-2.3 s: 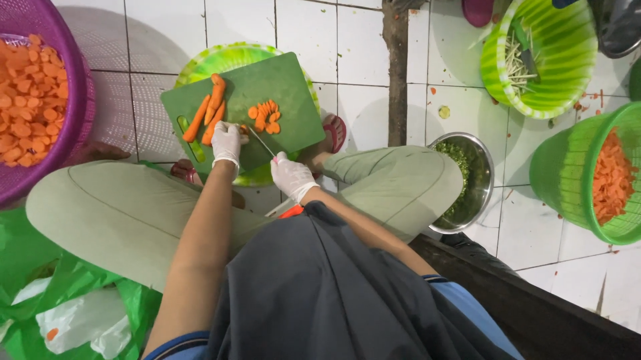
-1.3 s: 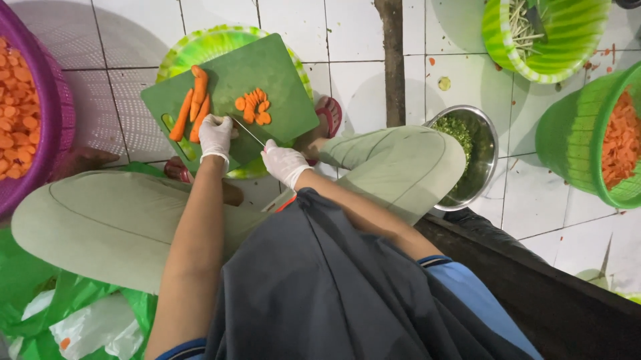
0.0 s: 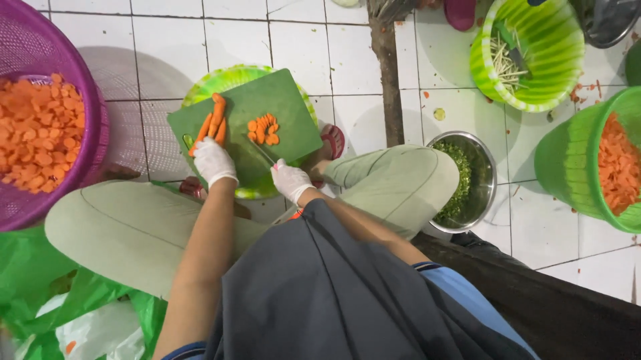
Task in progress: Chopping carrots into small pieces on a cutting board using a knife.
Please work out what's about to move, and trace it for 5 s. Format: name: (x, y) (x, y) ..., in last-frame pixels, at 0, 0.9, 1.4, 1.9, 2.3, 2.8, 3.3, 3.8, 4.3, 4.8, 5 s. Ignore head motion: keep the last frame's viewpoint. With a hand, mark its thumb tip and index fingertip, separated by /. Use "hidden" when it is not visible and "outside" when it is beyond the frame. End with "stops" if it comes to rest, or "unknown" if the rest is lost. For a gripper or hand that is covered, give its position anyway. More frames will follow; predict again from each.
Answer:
kitchen knife: (262, 153) (251, 148) (248, 147) (246, 139) (250, 147) (253, 150) (253, 155) (248, 146) (248, 141) (243, 146) (245, 149)
tapered peeled carrot: (220, 133) (243, 134) (239, 132) (239, 134) stops
left hand: (207, 147)/(203, 141) (252, 150)/(239, 136) (253, 151)/(233, 134) (262, 153)/(234, 135) (240, 147)/(235, 138) (238, 138)/(233, 140) (238, 136)/(237, 138) (236, 135)/(234, 138) (237, 138)/(235, 139) (243, 145)/(237, 146) (241, 143)/(237, 144)
right hand: (272, 169)/(282, 164) (268, 166)/(269, 167) (267, 167)/(268, 158) (264, 160)/(263, 151) (261, 172)/(267, 165) (263, 168)/(269, 168) (264, 186)/(270, 174) (259, 171)/(265, 167) (256, 148)/(265, 169) (260, 163)/(259, 155) (259, 171)/(260, 160)

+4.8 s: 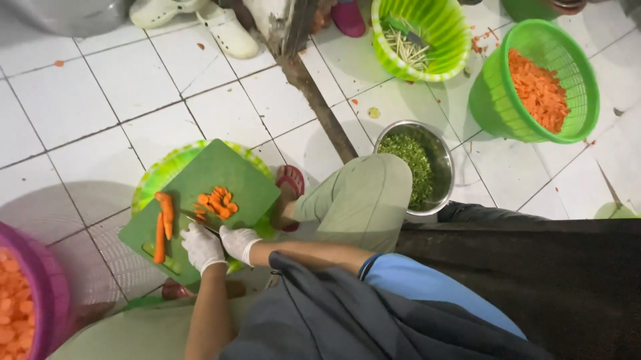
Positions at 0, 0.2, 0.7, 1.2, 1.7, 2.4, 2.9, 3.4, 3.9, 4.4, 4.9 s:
right hand: (228, 235)/(225, 227) (231, 242)/(228, 231) (236, 247)/(234, 241) (235, 247)/(236, 247) (229, 240)/(231, 235) (234, 247)/(237, 235) (230, 246)/(237, 240) (224, 239)/(228, 236) (227, 235)/(223, 228) (236, 247)/(235, 234) (225, 242)/(230, 236)

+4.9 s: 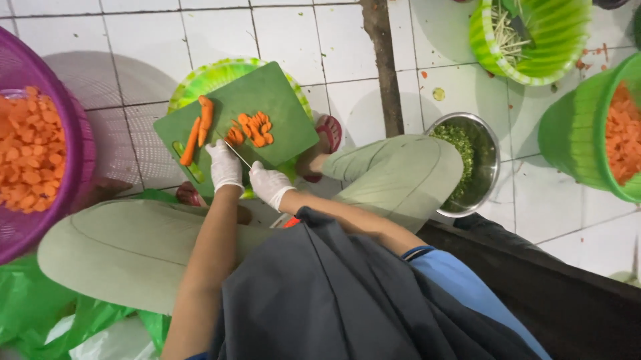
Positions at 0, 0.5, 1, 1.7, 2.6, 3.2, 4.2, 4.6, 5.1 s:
right hand: (253, 173)/(258, 169) (255, 171)/(255, 161) (253, 166)/(254, 165) (258, 173)/(257, 165) (257, 165)/(262, 169) (254, 151)/(261, 168) (256, 179)/(261, 162) (255, 160)/(263, 164) (255, 166)/(267, 170)

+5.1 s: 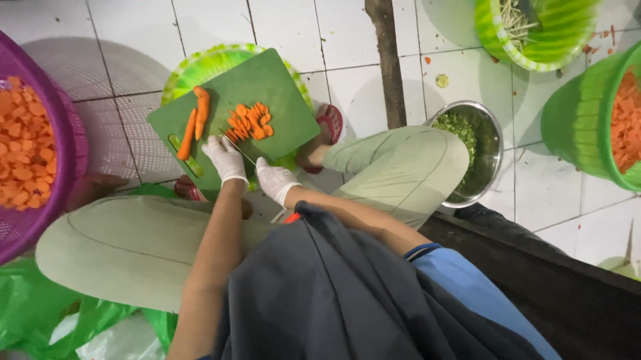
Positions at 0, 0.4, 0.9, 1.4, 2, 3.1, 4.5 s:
right hand: (254, 160)/(266, 163) (260, 174)/(263, 159) (260, 168)/(259, 153) (258, 166)/(259, 154) (258, 177)/(266, 168) (258, 159)/(259, 154) (261, 175)/(266, 168)

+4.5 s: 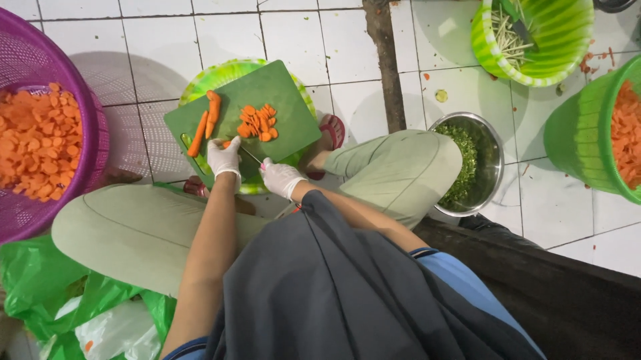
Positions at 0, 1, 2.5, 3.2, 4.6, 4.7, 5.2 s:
kitchen knife: (251, 156) (248, 156) (264, 128) (262, 149) (249, 149) stops
tapered peeled carrot: (226, 144) (232, 146) (229, 151) (234, 144) stops
left hand: (240, 137)/(227, 141) (231, 142)/(218, 143) (60, 258)/(60, 232) (228, 145)/(219, 151) (233, 140)/(220, 140) (234, 140)/(219, 140) (232, 139)/(215, 138)
right hand: (263, 171)/(269, 166) (258, 172)/(266, 169) (274, 158)/(278, 153) (268, 167)/(279, 157) (258, 165)/(269, 161) (261, 169)/(271, 164) (261, 169)/(266, 158)

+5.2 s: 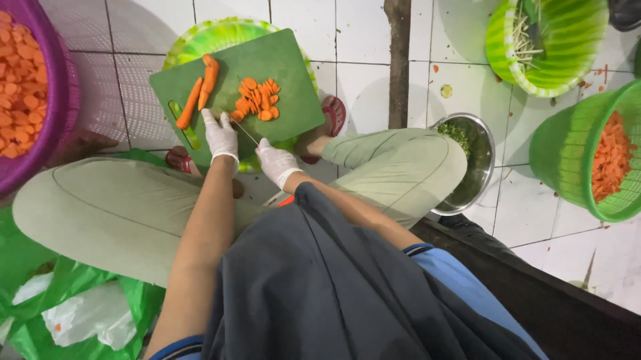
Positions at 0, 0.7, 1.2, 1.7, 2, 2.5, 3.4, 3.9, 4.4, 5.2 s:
thick bent peeled carrot: (209, 80) (209, 80) (209, 80) (209, 80) (209, 80) (209, 80) (209, 80) (209, 80) (209, 80) (217, 68)
left hand: (225, 113)/(205, 108) (225, 115)/(207, 110) (227, 115)/(209, 112) (229, 116)/(217, 112) (230, 117)/(217, 113) (226, 114)/(208, 111) (227, 129)/(218, 128) (229, 129)/(226, 129) (226, 124)/(225, 125) (216, 82)/(215, 66)
right hand: (258, 153)/(263, 140) (260, 154)/(269, 152) (267, 156)/(271, 150) (258, 155)/(270, 148) (256, 153)/(266, 144) (259, 150)/(267, 150) (261, 159)/(270, 156) (268, 158)/(271, 154) (267, 159)/(269, 146) (266, 149)/(271, 146)

